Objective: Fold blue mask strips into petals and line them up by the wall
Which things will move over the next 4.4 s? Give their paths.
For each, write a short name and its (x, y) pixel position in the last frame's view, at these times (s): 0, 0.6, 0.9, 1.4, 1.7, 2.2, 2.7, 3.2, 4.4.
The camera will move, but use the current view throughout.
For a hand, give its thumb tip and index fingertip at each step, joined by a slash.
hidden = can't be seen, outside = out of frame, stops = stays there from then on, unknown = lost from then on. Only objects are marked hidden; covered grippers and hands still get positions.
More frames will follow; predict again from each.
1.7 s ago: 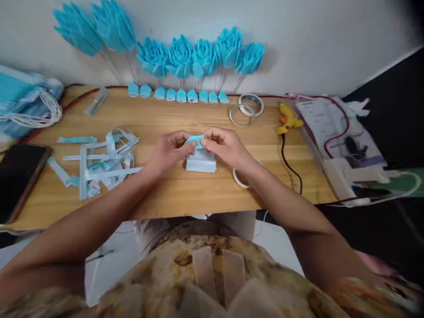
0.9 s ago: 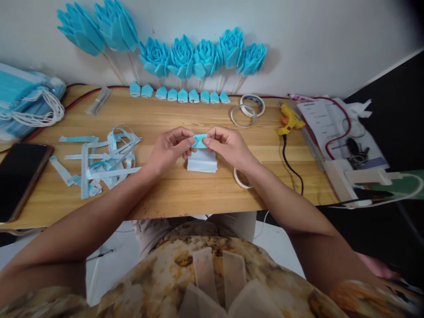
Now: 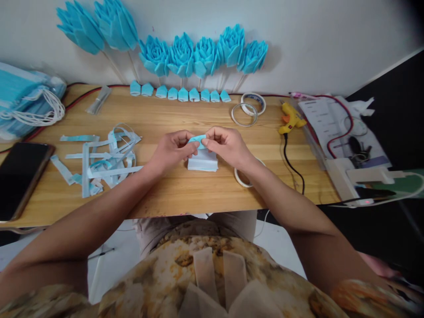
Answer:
right hand: (200, 142)/(206, 145) (208, 128)/(212, 138) (256, 89)/(251, 102) (241, 143)/(238, 144) (236, 143)/(233, 145) (242, 137)/(241, 140) (215, 144)/(208, 141) (210, 143)/(201, 143) (207, 145)/(198, 144)

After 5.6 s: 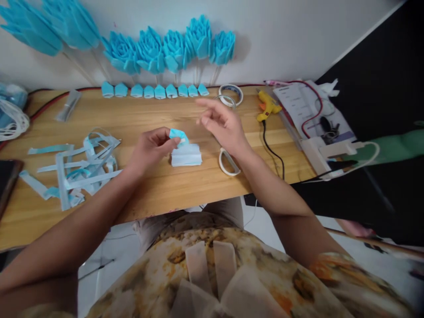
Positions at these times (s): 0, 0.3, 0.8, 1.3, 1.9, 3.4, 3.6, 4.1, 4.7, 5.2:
folded blue mask petal: (178, 137) (178, 137) (180, 138) (181, 138) (181, 144) (183, 138) (183, 137) (186, 138) (187, 141) (187, 143)
right hand: (200, 118)/(193, 104) (222, 124)/(217, 122) (217, 131)/(214, 133) (219, 124)/(216, 128) (191, 139)/(183, 138) (186, 142)/(181, 123) (186, 140)/(181, 123) (189, 134)/(183, 122) (189, 136)/(183, 127) (191, 143)/(187, 139)

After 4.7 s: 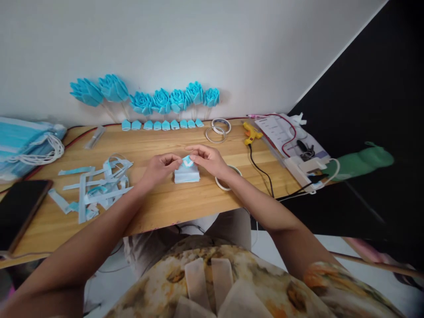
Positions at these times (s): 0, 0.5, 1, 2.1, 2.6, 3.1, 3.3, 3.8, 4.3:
folded blue mask petal: (187, 161) (186, 162) (185, 160) (196, 138) (119, 125) hidden hidden hidden hidden
left hand: (185, 162)/(181, 166) (182, 160)/(180, 164) (181, 162)/(181, 163) (192, 139)/(191, 141) (117, 122)/(118, 126) (108, 126)/(110, 124) (109, 126)/(113, 125) (118, 128)/(118, 127) (125, 130)/(125, 131)
right hand: (189, 157)/(184, 150) (191, 163)/(187, 160) (189, 164)/(184, 159) (189, 163)/(182, 160) (188, 165)/(181, 165) (188, 165)/(182, 166) stops

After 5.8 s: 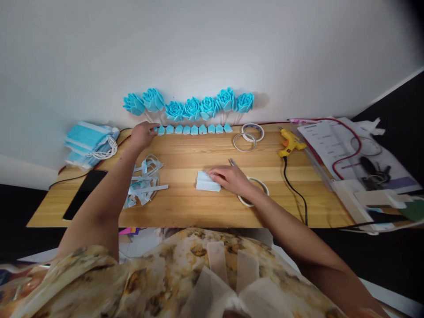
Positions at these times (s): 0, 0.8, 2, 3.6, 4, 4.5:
white and blue mask piece: hidden hidden (203, 167) (211, 183) stops
right hand: (211, 176)/(206, 176) (218, 165)/(218, 171) (210, 172)/(211, 170) (211, 181)/(206, 178) (213, 175)/(208, 172) (214, 178)/(214, 178)

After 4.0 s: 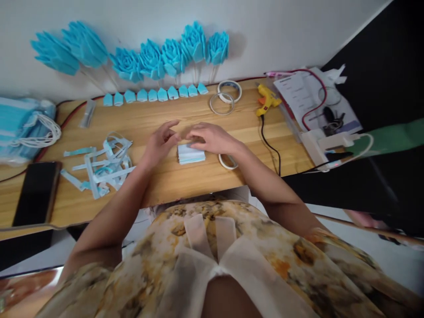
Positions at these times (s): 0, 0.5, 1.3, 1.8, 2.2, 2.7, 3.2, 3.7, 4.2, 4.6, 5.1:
white and blue mask piece: (191, 152) (191, 152) (189, 153) (185, 142) (184, 140) (187, 139) (171, 125) (173, 127) (175, 128) (176, 128) (179, 132)
left hand: (180, 136)/(179, 123) (181, 138)/(183, 129) (179, 136)/(183, 129) (189, 142)/(186, 141) (189, 141)/(183, 146) (192, 143)/(185, 147) (177, 130)/(175, 135) (181, 133)/(178, 141) (181, 130)/(180, 144) (186, 136)/(178, 145) (183, 138)/(180, 146)
right hand: (192, 146)/(187, 143) (194, 148)/(194, 148) (196, 147)/(193, 149) (188, 137)/(186, 133) (187, 134)/(190, 136) (188, 131)/(192, 134) (195, 128)/(187, 122) (189, 132)/(189, 133) (191, 131)/(193, 133) (191, 131)/(193, 134) (189, 136)/(183, 117)

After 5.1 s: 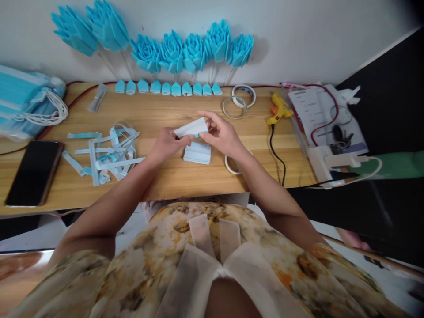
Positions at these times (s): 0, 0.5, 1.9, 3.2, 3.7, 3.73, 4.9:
white and blue mask piece: (191, 129) (192, 122) (189, 126) (190, 125) (189, 125) (189, 125) (182, 134)
thin tape roll: (234, 108) (234, 108) (234, 108) (234, 108) (234, 108) (234, 108) (226, 105)
left hand: (193, 136)/(188, 143) (190, 128)/(187, 135) (188, 125)/(183, 132) (192, 126)/(190, 128) (190, 125)/(189, 126) (190, 125)/(189, 126) (176, 121)/(174, 106)
right hand: (198, 135)/(196, 114) (200, 136)/(194, 116) (198, 141)/(188, 120) (195, 139)/(190, 140) (196, 136)/(193, 139) (196, 136)/(193, 139) (226, 115)/(224, 116)

